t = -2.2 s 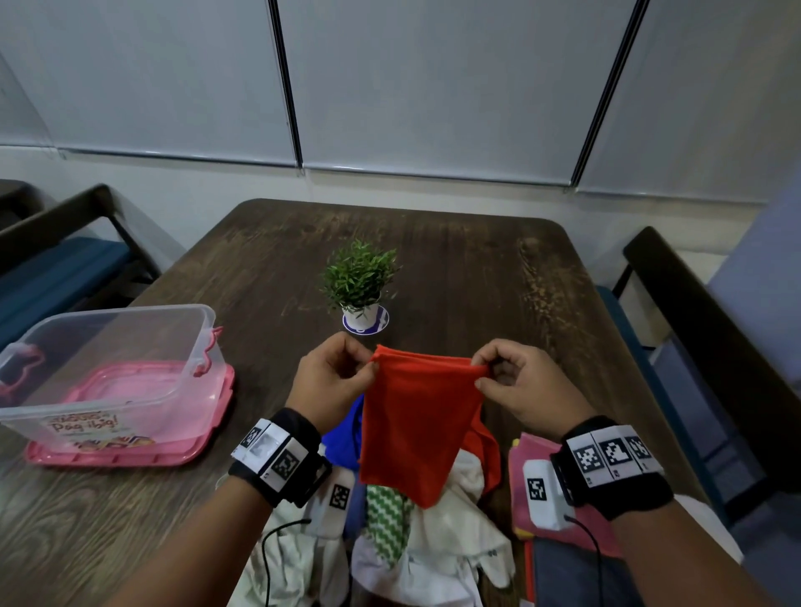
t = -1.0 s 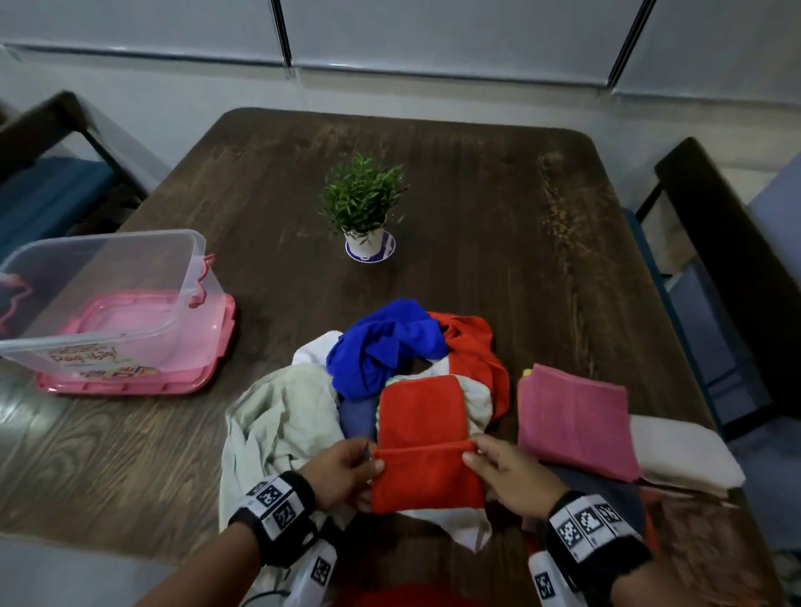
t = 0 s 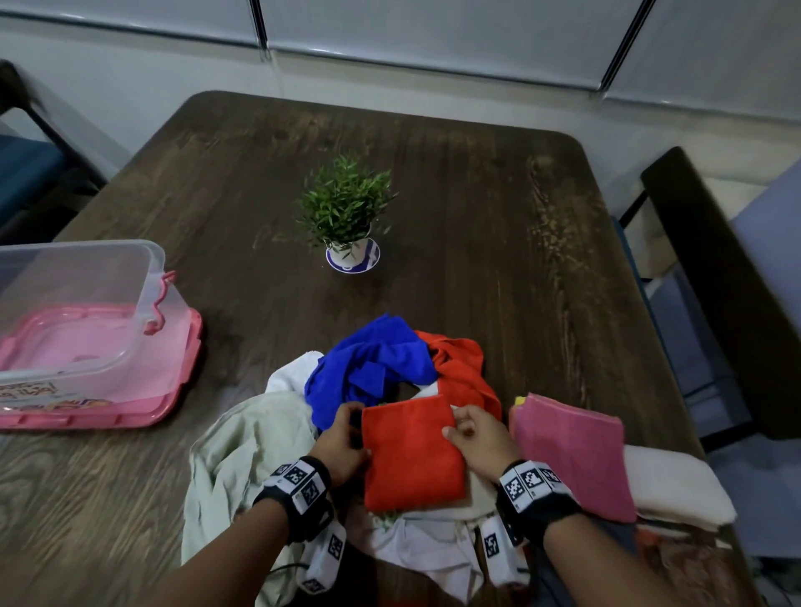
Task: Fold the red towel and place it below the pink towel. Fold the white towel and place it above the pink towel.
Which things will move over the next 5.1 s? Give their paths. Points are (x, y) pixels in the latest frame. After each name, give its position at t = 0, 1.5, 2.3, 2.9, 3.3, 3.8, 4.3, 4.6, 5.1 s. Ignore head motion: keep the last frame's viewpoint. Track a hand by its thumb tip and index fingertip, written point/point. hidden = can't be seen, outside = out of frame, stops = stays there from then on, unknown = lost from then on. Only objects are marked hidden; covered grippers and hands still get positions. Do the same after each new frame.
red towel: (412, 453) outside outside outside outside outside stops
white frayed towel: (476, 498) (476, 498) (476, 498) (476, 498) (476, 498) (494, 573) (423, 526) outside (242, 454)
left hand: (369, 452)/(368, 408) (418, 555)/(448, 451) outside/(547, 505) (550, 599)/(562, 507) (541, 588)/(550, 518) (419, 498)/(425, 478) (391, 512)/(406, 506) (429, 447)/(409, 442) (310, 319)/(327, 313)
right hand: (443, 428)/(449, 420) (499, 582)/(497, 501) outside/(625, 549) (637, 602)/(631, 560) (598, 598)/(594, 565) (494, 530)/(489, 517) (449, 536)/(449, 509) (436, 463)/(450, 443) (424, 339)/(409, 336)

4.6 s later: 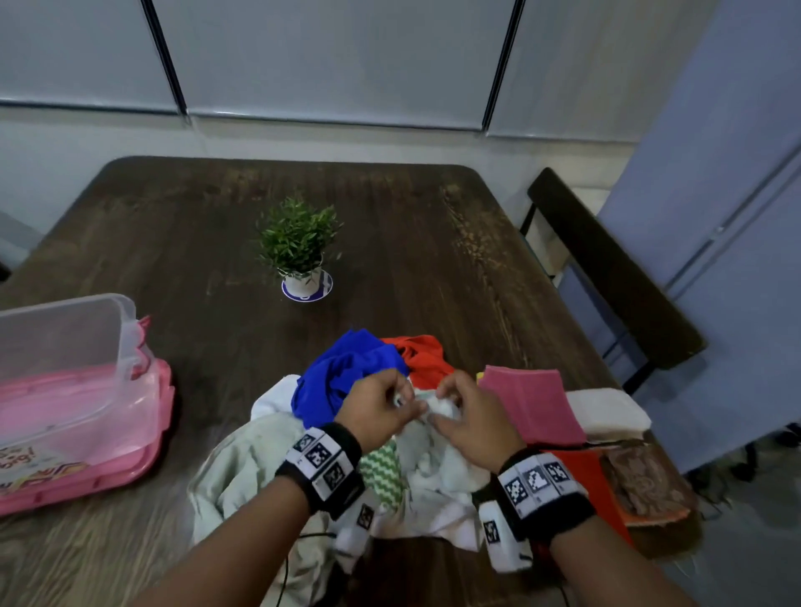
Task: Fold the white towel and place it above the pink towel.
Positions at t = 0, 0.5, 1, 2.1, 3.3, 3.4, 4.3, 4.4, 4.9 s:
white frayed towel: (434, 451) (363, 366) (337, 384) (370, 348) (350, 448) (350, 447) (349, 457) stops
left hand: (423, 404)/(407, 402) (309, 317)/(324, 308) (347, 306)/(334, 291) (270, 347)/(260, 353) (251, 447)/(262, 439) (253, 472)/(265, 461) (256, 446)/(257, 435) (256, 437)/(251, 423) (263, 423)/(261, 434)
right hand: (430, 418)/(438, 397) (406, 310)/(395, 310) (345, 323)/(343, 314) (447, 271)/(446, 273) (442, 421)/(434, 421) (442, 430)/(435, 439) (423, 439)/(421, 425) (420, 430)/(424, 402) (421, 413)/(420, 418)

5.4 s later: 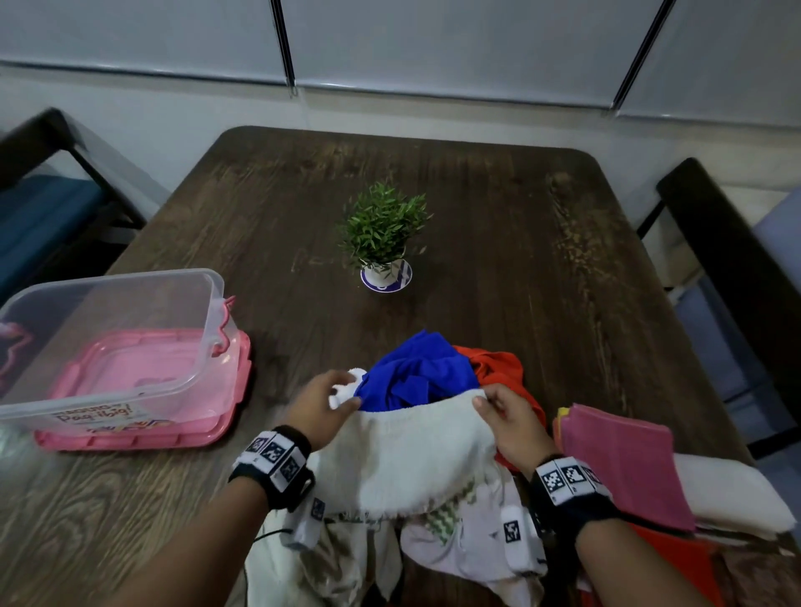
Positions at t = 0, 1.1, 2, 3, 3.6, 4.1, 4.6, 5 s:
white frayed towel: (407, 454) (464, 396) (459, 504) (448, 466) (455, 469) (454, 472) (457, 474) (463, 457)
left hand: (359, 400)/(355, 383) (404, 327)/(406, 317) (430, 515)/(424, 518) (413, 471)/(392, 429) (419, 454)/(420, 454) (413, 459)/(408, 475) (435, 472)/(414, 458) (423, 461)/(418, 438)
right hand: (472, 397)/(471, 401) (520, 349)/(511, 332) (494, 527)/(483, 521) (483, 475)/(493, 446) (495, 502)/(500, 484) (492, 484)/(508, 486) (484, 486)/(480, 478) (495, 470)/(500, 422)

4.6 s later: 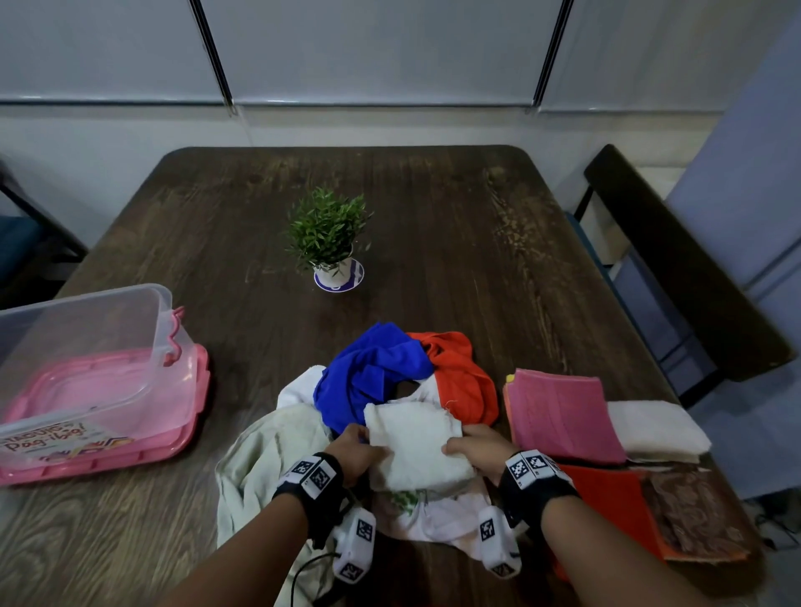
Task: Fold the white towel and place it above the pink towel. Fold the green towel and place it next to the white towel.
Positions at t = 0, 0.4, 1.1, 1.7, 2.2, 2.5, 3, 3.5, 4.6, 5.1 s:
white frayed towel: (414, 446) (418, 428) (541, 403) (567, 417) (564, 413) stops
green zigzag towel: (405, 501) (405, 501) (405, 501) (405, 501) (405, 501) (405, 501) (405, 501) (405, 501) (352, 439) (329, 458)
left hand: (393, 446)/(374, 438) (382, 437)/(375, 417) (515, 411)/(516, 377) (538, 438)/(531, 396) (531, 420)/(528, 398) (524, 414)/(536, 396) (536, 437)/(527, 399) (517, 432)/(517, 401) (369, 489)/(363, 462) (375, 500)/(383, 485)
right hand: (439, 451)/(437, 447) (447, 434)/(447, 391) (576, 409)/(566, 393) (606, 445)/(588, 413) (604, 431)/(600, 407) (599, 413)/(592, 401) (594, 427)/(593, 400) (593, 414)/(589, 407) (414, 483)/(406, 481) (404, 484)/(399, 489)

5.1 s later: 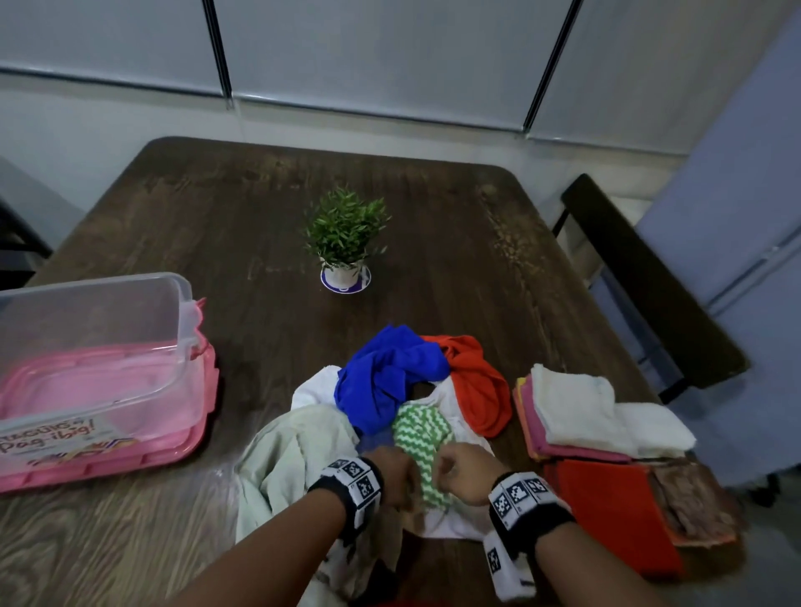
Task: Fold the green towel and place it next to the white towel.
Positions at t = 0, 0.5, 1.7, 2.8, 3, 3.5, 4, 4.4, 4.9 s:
green zigzag towel: (422, 444) (422, 436) (414, 406) (405, 431) (396, 450) (395, 454) (389, 454) (396, 406) (406, 398)
left hand: (406, 499)/(410, 485) (419, 488)/(411, 449) (437, 359)/(428, 354) (320, 375)/(337, 362) (318, 425)/(346, 419) (309, 462)/(333, 465) (337, 419)/(327, 428) (325, 385)/(324, 391) (387, 373)/(379, 376)
right hand: (440, 482)/(438, 485) (433, 472)/(433, 470) (409, 378)/(407, 362) (479, 366)/(474, 362) (471, 420)/(460, 419) (475, 461)/(454, 462) (440, 425)/(443, 427) (459, 381)/(457, 382) (422, 374)/(425, 371)

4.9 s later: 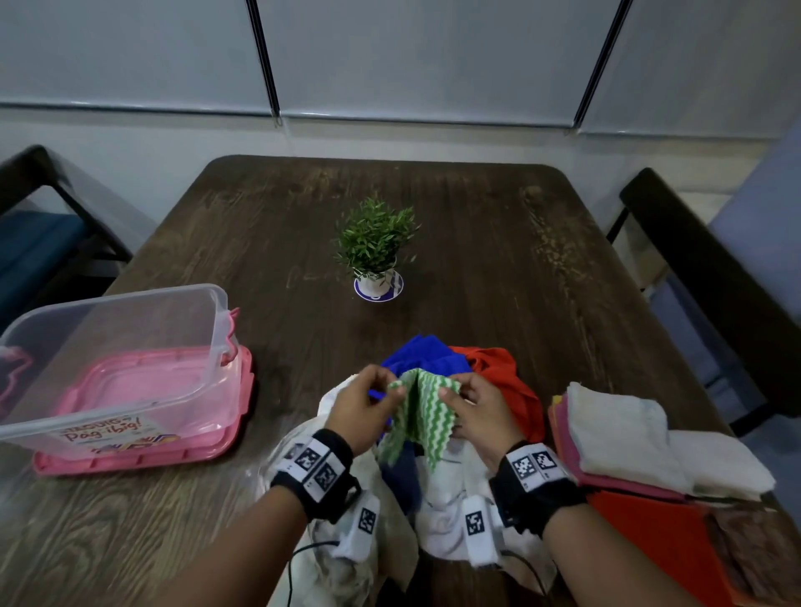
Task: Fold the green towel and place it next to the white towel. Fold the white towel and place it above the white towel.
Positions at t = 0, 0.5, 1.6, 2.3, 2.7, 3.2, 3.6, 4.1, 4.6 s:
green zigzag towel: (422, 413) (426, 433) (534, 463) (711, 515) outside outside outside outside outside
left hand: (401, 387)/(392, 390) (391, 393)/(408, 374) (494, 399)/(484, 411) (653, 506)/(668, 481) (753, 573)/(714, 488) (776, 587)/(743, 504) (776, 571)/(774, 536) (738, 572)/(736, 519) (714, 506)/(720, 480)
right hand: (440, 389)/(443, 386) (434, 414)/(438, 388) (536, 448)/(559, 431) (688, 516)/(687, 499) (777, 564)/(766, 515) outside/(800, 539) (799, 579)/(793, 544) (795, 595)/(774, 532) (757, 520)/(738, 501)

